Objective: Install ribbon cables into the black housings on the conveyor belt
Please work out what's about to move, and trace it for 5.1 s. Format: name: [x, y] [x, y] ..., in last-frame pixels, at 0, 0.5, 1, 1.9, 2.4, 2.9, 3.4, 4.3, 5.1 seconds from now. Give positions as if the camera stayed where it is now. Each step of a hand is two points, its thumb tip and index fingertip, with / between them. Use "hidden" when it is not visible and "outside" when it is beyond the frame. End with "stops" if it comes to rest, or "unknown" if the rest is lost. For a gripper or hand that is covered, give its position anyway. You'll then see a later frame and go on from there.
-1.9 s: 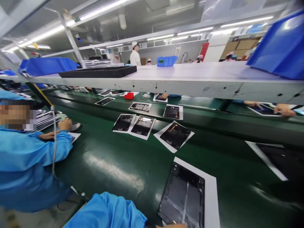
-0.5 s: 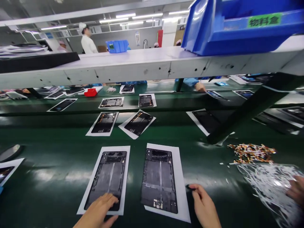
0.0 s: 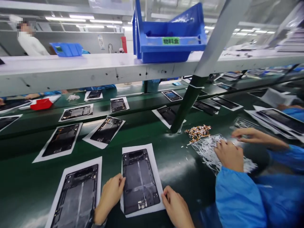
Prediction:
orange ribbon cable: hidden hidden [170, 165] [136, 168] [127, 169] [127, 166] stops
left hand: [123, 177]/[122, 185] [99, 178]/[102, 179] [126, 207]/[126, 213] [144, 176]/[141, 168] [119, 187]/[124, 176] [125, 176]/[127, 175] [127, 179]/[130, 176] [128, 179]/[132, 176] [130, 180]/[133, 177]
right hand: [164, 194]/[164, 198] [165, 194]/[167, 194] [184, 170]/[183, 171] [133, 165]/[137, 164] [127, 161]/[128, 163] [128, 158]/[126, 159] [128, 161]/[130, 154] stops

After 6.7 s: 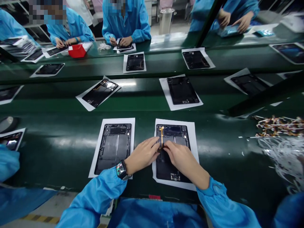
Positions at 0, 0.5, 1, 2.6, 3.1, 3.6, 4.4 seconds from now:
black tablet housing on white sheet: [174, 153] [174, 153] [174, 153] [138, 98] [124, 85] stops
black tablet housing on white sheet: [114, 148] [114, 148] [114, 148] [114, 148] [114, 148] [121, 152] [153, 152]
orange ribbon cable: [162, 137] [156, 136] [155, 138] [126, 93] [111, 81] stops
left hand: [159, 153]/[161, 145] [159, 162]/[157, 143] [160, 164]/[157, 143] [136, 80]/[133, 80] [124, 105]/[121, 103] [123, 125]/[120, 129] [153, 122]/[148, 125]
right hand: [166, 148]/[164, 148] [162, 149]/[160, 150] [159, 150]/[160, 151] unknown

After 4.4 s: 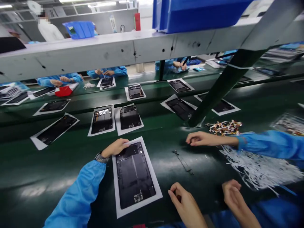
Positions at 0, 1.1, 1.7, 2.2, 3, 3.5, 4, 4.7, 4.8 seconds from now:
black tablet housing on white sheet: [135, 174] [147, 182] stops
orange ribbon cable: [182, 163] [146, 156] [130, 162] stops
left hand: [131, 144]/[128, 148] [153, 167]/[151, 160] [124, 176]/[128, 169] [130, 173]/[133, 168] [129, 174]/[132, 170] [132, 177]/[135, 173] [132, 177]/[135, 174] [131, 178]/[133, 170] [130, 179]/[134, 172]
right hand: [169, 190]/[170, 195] [141, 153]/[146, 154] [131, 156]/[129, 159] [130, 156]/[130, 154] [131, 156]/[132, 150] [132, 157]/[132, 150] [132, 157]/[132, 149] [138, 148]/[134, 152] [140, 152]/[138, 156]

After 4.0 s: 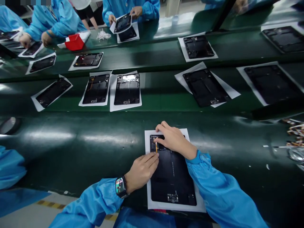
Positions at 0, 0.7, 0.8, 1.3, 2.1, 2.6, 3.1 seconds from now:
left hand: [156, 165]/[159, 161] [155, 166]/[159, 158] [155, 167]/[159, 160] [151, 167]/[156, 153] [150, 173]/[152, 147] stops
right hand: [156, 140]/[157, 132] [168, 135]/[162, 137] [171, 141]/[167, 145] [163, 167]/[160, 166] [155, 169]/[153, 170] [153, 170]/[152, 169] [153, 168]/[156, 170]

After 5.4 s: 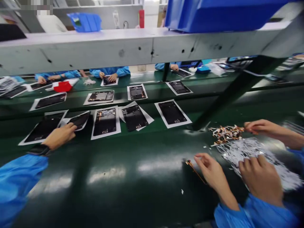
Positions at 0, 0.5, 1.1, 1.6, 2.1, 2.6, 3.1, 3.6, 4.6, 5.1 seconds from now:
black tablet housing on white sheet: [77, 122] [149, 180] [154, 182] stops
orange ribbon cable: [196, 172] [196, 177] [136, 169] [125, 168] [126, 166] [125, 167] [130, 163] [134, 161] [127, 168] [122, 170]
left hand: [77, 131]/[78, 133] [169, 222]/[164, 217] [145, 181]/[145, 170] [132, 179]/[135, 177] [134, 178]/[137, 171] [133, 179]/[138, 175] [137, 179]/[140, 177] [138, 181]/[141, 178] [136, 191]/[140, 181] [135, 191]/[136, 172]
right hand: [194, 159]/[194, 155] [194, 162]/[195, 162] [135, 159]/[140, 160] [134, 156]/[133, 159] [135, 158]/[134, 153] [135, 159]/[135, 153] [135, 159]/[136, 152] [136, 158]/[136, 152] [144, 169]/[148, 172] [142, 181]/[140, 184]

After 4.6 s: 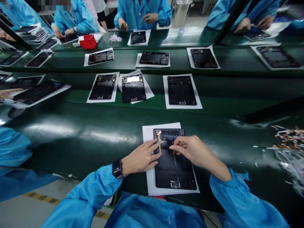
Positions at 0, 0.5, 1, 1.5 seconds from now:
left hand: [157, 162]/[161, 155] [155, 162]/[159, 146] stops
right hand: [171, 146]/[175, 151] [164, 156]/[161, 157] [162, 157]/[159, 156] [163, 157]/[158, 159]

